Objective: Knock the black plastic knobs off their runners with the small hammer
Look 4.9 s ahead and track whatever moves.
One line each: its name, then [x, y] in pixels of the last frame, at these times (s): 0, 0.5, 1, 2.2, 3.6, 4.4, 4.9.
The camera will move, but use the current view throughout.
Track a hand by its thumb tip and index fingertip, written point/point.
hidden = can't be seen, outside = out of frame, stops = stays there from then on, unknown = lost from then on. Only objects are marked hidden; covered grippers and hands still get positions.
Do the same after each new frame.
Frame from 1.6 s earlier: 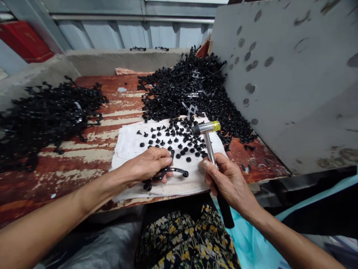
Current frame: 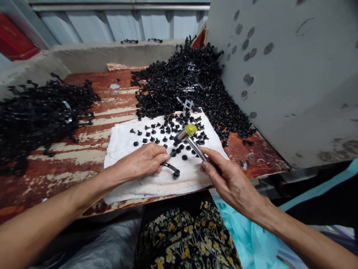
small hammer with yellow and black tips: [204, 157] [203, 151] [202, 157] [210, 148] [213, 144] [215, 148] [227, 159]
black plastic runner with knobs: hidden hidden hidden hidden hidden [163, 68] [193, 135]
right hand: [203, 164]/[194, 152] [210, 167]/[192, 142] [209, 169]/[192, 145] [207, 144]/[207, 133] [213, 140]/[208, 132] [214, 142]/[210, 133] [236, 136]/[214, 149]

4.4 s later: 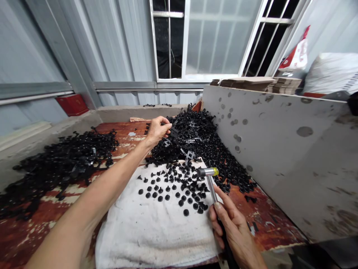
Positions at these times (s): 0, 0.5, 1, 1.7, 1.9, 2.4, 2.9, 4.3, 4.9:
small hammer with yellow and black tips: [216, 205] [224, 222] [211, 255] [221, 246] [225, 232] [225, 228] [224, 227] [221, 228] [204, 231]
black plastic runner with knobs: [172, 132] [192, 195] [183, 228] [178, 231] [179, 227] [181, 225] [180, 225] [179, 227] [194, 266]
left hand: [171, 125]/[169, 124] [182, 197]/[186, 204] [173, 264]/outside [188, 217]/[177, 233] [186, 211]/[177, 226] [188, 211]/[179, 223] [185, 210]/[180, 223] [184, 213]/[177, 224] [196, 259]/outside
right hand: [213, 199]/[211, 186] [227, 199]/[213, 207] [194, 248]/[200, 248] [204, 235]/[203, 237] [214, 219]/[212, 225] [214, 218]/[211, 224] [214, 219]/[211, 225] [228, 246]/[212, 212] [193, 236]/[198, 246]

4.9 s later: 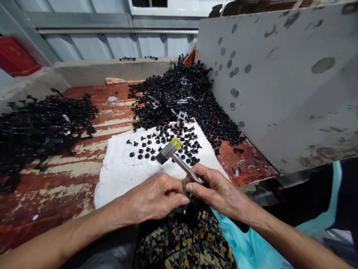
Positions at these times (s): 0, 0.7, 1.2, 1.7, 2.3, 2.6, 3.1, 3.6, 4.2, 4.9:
small hammer with yellow and black tips: [195, 178] [199, 166] [205, 171] [205, 171] [205, 171] [206, 171] [205, 170] [205, 172] [192, 160] [198, 162]
black plastic runner with knobs: [186, 203] [167, 172] [164, 164] stops
left hand: [188, 198]/[175, 208] [179, 167]/[166, 169] [167, 158]/[160, 162] [166, 157]/[162, 161] [166, 158]/[163, 161] [165, 158]/[161, 161] [166, 158]/[161, 160] [166, 156]/[159, 158] [167, 156]/[158, 155] [168, 158]/[160, 159]
right hand: [185, 183]/[190, 189] [189, 165]/[191, 172] [196, 167]/[195, 174] [196, 167]/[196, 174] [196, 167]/[195, 175] [197, 167]/[196, 174] [196, 167]/[197, 176] [196, 168]/[194, 176] [207, 174]/[191, 153] [210, 177]/[195, 153]

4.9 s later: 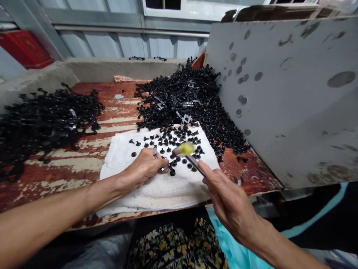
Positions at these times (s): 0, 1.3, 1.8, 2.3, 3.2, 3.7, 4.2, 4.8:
small hammer with yellow and black tips: [200, 169] [190, 177] [191, 178] [188, 179] [168, 160] [182, 161] [200, 179] [190, 180]
black plastic runner with knobs: [165, 166] [145, 176] [146, 176] [145, 177] [143, 177] [148, 185] [169, 181] [148, 175]
left hand: [169, 161]/[161, 161] [151, 159]/[143, 175] [152, 160]/[143, 173] [150, 162]/[141, 173] [149, 162]/[139, 171] [158, 171]/[145, 182] [151, 175]/[146, 189] [160, 168]/[151, 175]
right hand: [212, 185]/[198, 160] [191, 180]/[185, 167] [191, 181]/[185, 168] [191, 182]/[183, 166] [185, 177]/[162, 155] [170, 163]/[169, 157] [186, 171]/[191, 172] [182, 176]/[182, 179]

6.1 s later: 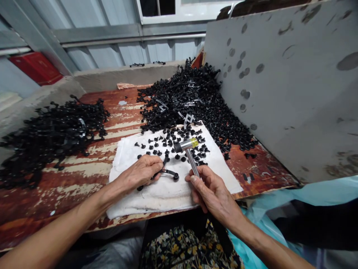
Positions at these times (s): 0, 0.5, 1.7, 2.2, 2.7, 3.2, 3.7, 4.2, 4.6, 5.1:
small hammer with yellow and black tips: [197, 176] [185, 162] [193, 167] [200, 170] [208, 175] [216, 180] [231, 214] [199, 226] [179, 212] [189, 186]
black plastic runner with knobs: [160, 171] [157, 171] [150, 165] hidden hidden hidden hidden hidden hidden hidden
black plastic runner with knobs: hidden hidden hidden hidden [142, 120] [187, 167] [197, 213] [179, 231] [164, 219] [126, 174]
left hand: [168, 165]/[158, 176] [164, 167]/[155, 173] [144, 158]/[142, 164] [133, 126]/[131, 127] [142, 116]/[135, 114] [176, 170]/[165, 157] [181, 220]/[179, 211] [173, 224]/[181, 222] [161, 220]/[173, 218] [126, 165]/[121, 175]
right hand: [192, 174]/[190, 180] [196, 175]/[178, 153] [191, 173]/[187, 156] unknown

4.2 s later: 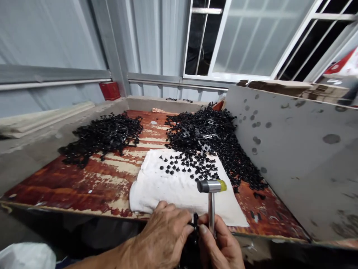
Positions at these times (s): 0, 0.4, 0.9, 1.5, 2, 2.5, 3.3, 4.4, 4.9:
small hammer with yellow and black tips: [211, 230] [197, 215] [205, 199] [203, 196] [203, 195] [199, 194] [176, 167] [189, 177] [191, 183]
black plastic runner with knobs: [194, 232] [182, 218] [158, 175] [157, 170] [157, 170] [155, 172] [155, 169] [168, 187] [159, 170]
left hand: [189, 225]/[195, 228] [179, 219]/[187, 223] [160, 168]/[153, 175] [159, 164]/[153, 169] [160, 164]/[155, 170] [156, 165]/[153, 170] [153, 165]/[150, 167] [168, 177]/[164, 175] [164, 167]/[159, 169]
right hand: [202, 220]/[199, 222] [192, 210]/[187, 214] [196, 191]/[193, 196] [194, 188]/[192, 195] [195, 189]/[193, 196] [195, 191]/[191, 189] [186, 180]/[173, 161] [179, 174]/[182, 181] [183, 178]/[186, 188]

